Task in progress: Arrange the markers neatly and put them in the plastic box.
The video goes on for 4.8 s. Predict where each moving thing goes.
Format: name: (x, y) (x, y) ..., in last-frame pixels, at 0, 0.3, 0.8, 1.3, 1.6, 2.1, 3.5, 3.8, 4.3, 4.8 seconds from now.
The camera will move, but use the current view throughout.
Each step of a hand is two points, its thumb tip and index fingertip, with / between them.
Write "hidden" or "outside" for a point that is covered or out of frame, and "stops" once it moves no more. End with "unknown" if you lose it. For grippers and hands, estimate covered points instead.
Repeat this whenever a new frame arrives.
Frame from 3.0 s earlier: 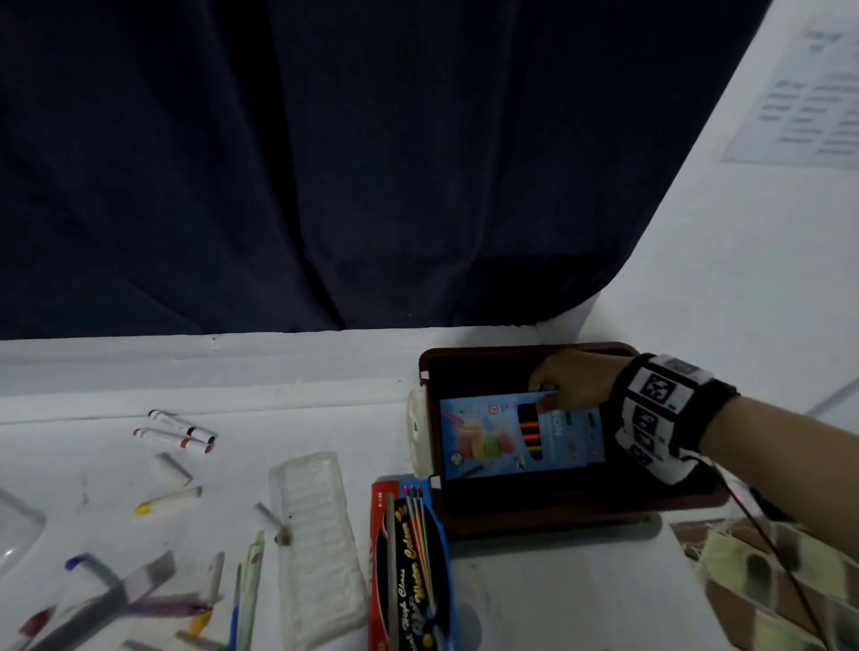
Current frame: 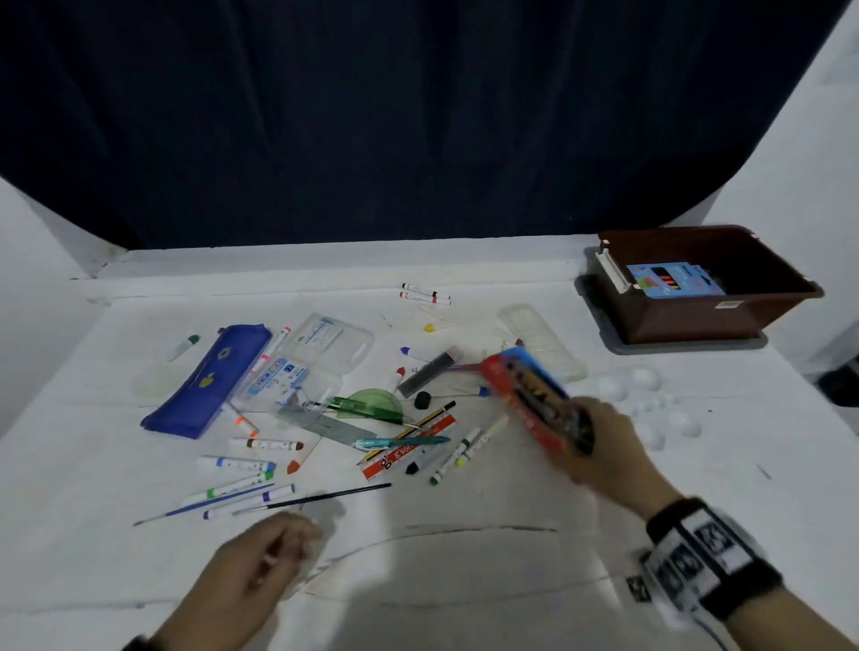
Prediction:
red and blue watercolor box: hidden (490, 527) (469, 543) (327, 539) (268, 524) (259, 522) stops
clear plastic paint tube tray: (542, 342) (542, 342) (536, 333) (476, 481) (442, 533) (439, 542) (443, 564) stops
blue-capped paint tube: (468, 391) (468, 391) (468, 391) (468, 391) (468, 391) (468, 391) (483, 392) (469, 388) (364, 534) (378, 558)
green-capped paint tube: (500, 388) (500, 388) (500, 388) (500, 388) (500, 388) (500, 388) (516, 387) (541, 391) (410, 526) (392, 560)

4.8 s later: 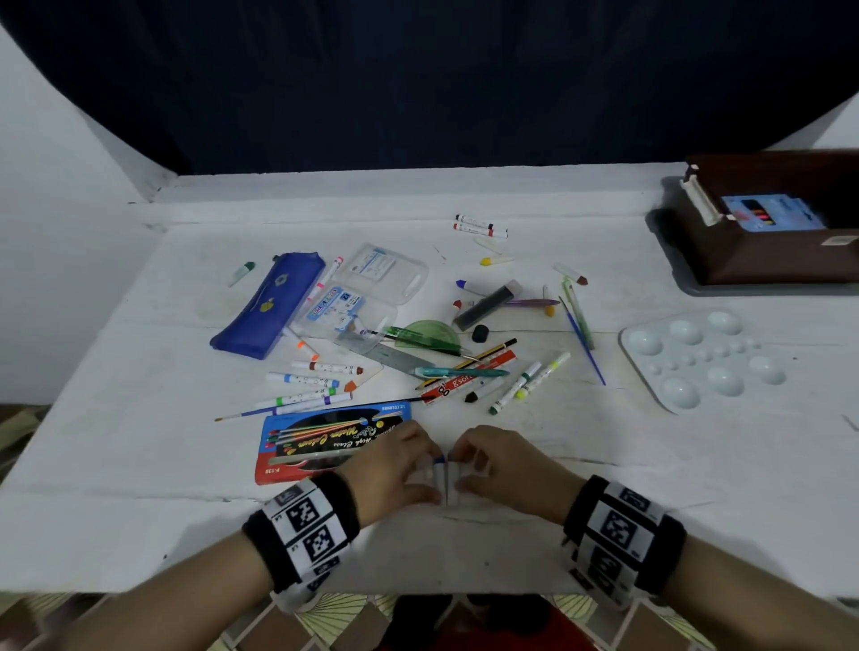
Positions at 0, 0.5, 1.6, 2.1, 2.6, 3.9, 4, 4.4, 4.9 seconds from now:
black-capped paint tube: (482, 391) (482, 391) (480, 387) (446, 376) (469, 451) (465, 476) (465, 476) (473, 486) (473, 486)
brown-capped paint tube: (573, 275) (573, 275) (584, 286) (588, 280) (503, 453) (478, 475) (478, 475) (485, 485) (485, 485)
left hand: (446, 495)/(444, 456) (450, 501)/(447, 453) (486, 392)/(477, 378) (467, 385)/(466, 373) (477, 462)/(480, 452) (475, 488)/(469, 451) (476, 488)/(471, 452) (474, 397)/(467, 390) (465, 284)/(475, 273)
right hand: (452, 480)/(453, 456) (443, 496)/(452, 458) (588, 287)/(588, 281) (586, 280)/(590, 279) (513, 448)/(496, 448) (466, 481)/(478, 455) (469, 478)/(476, 453) (507, 375)/(506, 372) (540, 305)/(555, 304)

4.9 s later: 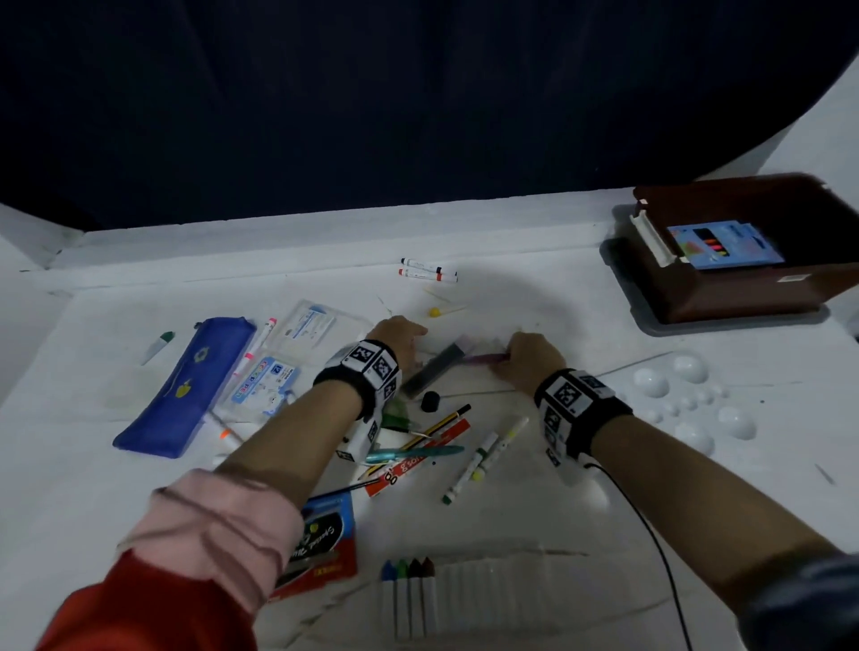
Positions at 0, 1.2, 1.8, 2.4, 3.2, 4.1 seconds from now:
purple-capped paint tube: hidden (446, 549) (440, 556) (444, 571) (436, 560) (451, 584)
orange-capped paint tube: hidden (468, 557) (473, 549) (460, 593) (463, 583) (463, 583)
left hand: (411, 344)/(423, 329) (457, 578)/(450, 551) (448, 588)/(455, 565) (454, 608)/(450, 554) (421, 580)/(423, 549) (209, 451)/(232, 437)
right hand: (495, 363)/(512, 359) (456, 584)/(461, 560) (460, 586)/(463, 561) (453, 603)/(456, 567) (430, 553)/(435, 538) (302, 471)/(311, 466)

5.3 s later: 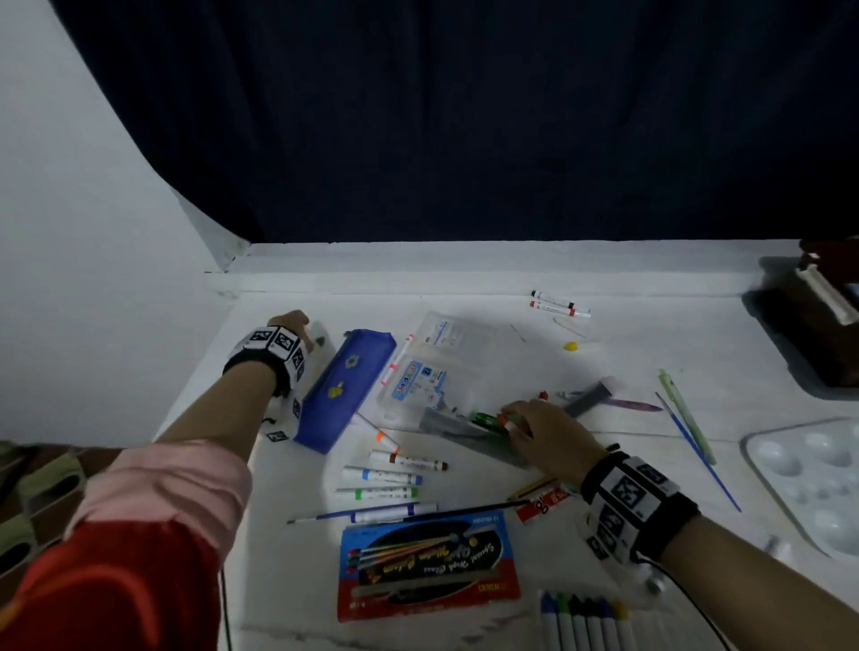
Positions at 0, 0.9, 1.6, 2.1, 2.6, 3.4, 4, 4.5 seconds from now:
dark green-capped paint tube: (315, 345) (385, 354) (483, 437) (578, 525) (655, 627) (650, 643) outside outside
red-orange-capped paint tube: (506, 419) (513, 342) (599, 464) (689, 591) (674, 641) (670, 649) stops
ochre-capped paint tube: hidden (430, 390) (500, 452) (599, 571) (605, 573) (618, 578) (618, 578) (636, 554)
clear hinged plastic box: (436, 362) (469, 327) (512, 352) stops
left hand: (312, 337)/(305, 323) (392, 369)/(394, 354) (492, 454)/(486, 441) (586, 551)/(575, 524) (670, 636)/(666, 591) outside/(640, 623) (620, 601)/(606, 575) (576, 402)/(574, 400)
right hand: (509, 426)/(500, 415) (497, 343)/(500, 331) (601, 429)/(596, 431) (679, 598)/(660, 577) (662, 636)/(659, 614) outside/(664, 628) (637, 587)/(635, 573) (613, 550)/(601, 537)

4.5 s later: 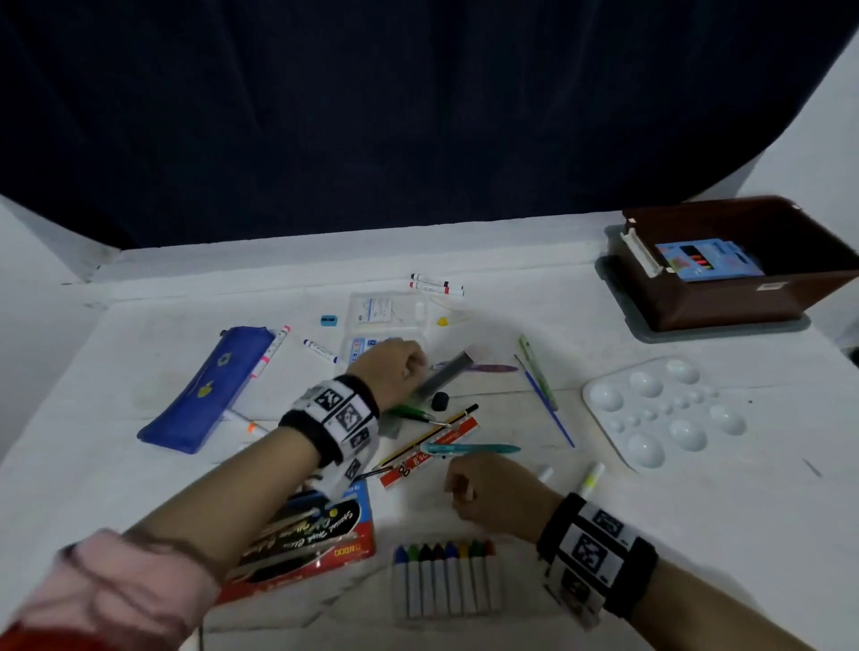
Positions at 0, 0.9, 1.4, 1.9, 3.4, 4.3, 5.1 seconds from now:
clear plastic paint tube tray: (470, 577) (470, 577) (470, 577) (470, 577) (494, 572) (476, 506) (458, 488)
ochre-capped paint tube: (463, 494) (513, 529) (542, 551) (525, 546) (506, 572) hidden (484, 486)
yellow-capped paint tube: (451, 319) (480, 439) (501, 551) (507, 556) (518, 580) (490, 504) (496, 484)
left hand: (423, 369)/(423, 367) (487, 442)/(488, 435) (511, 570)/(508, 545) (521, 583)/(506, 541) (521, 598)/(502, 546) (497, 515)/(485, 483) (424, 381)/(424, 383)
right hand: (454, 496)/(448, 487) (544, 523)/(546, 510) (522, 564)/(514, 539) (516, 564)/(511, 533) (521, 588)/(517, 552) (502, 519)/(499, 488) (490, 371)/(488, 367)

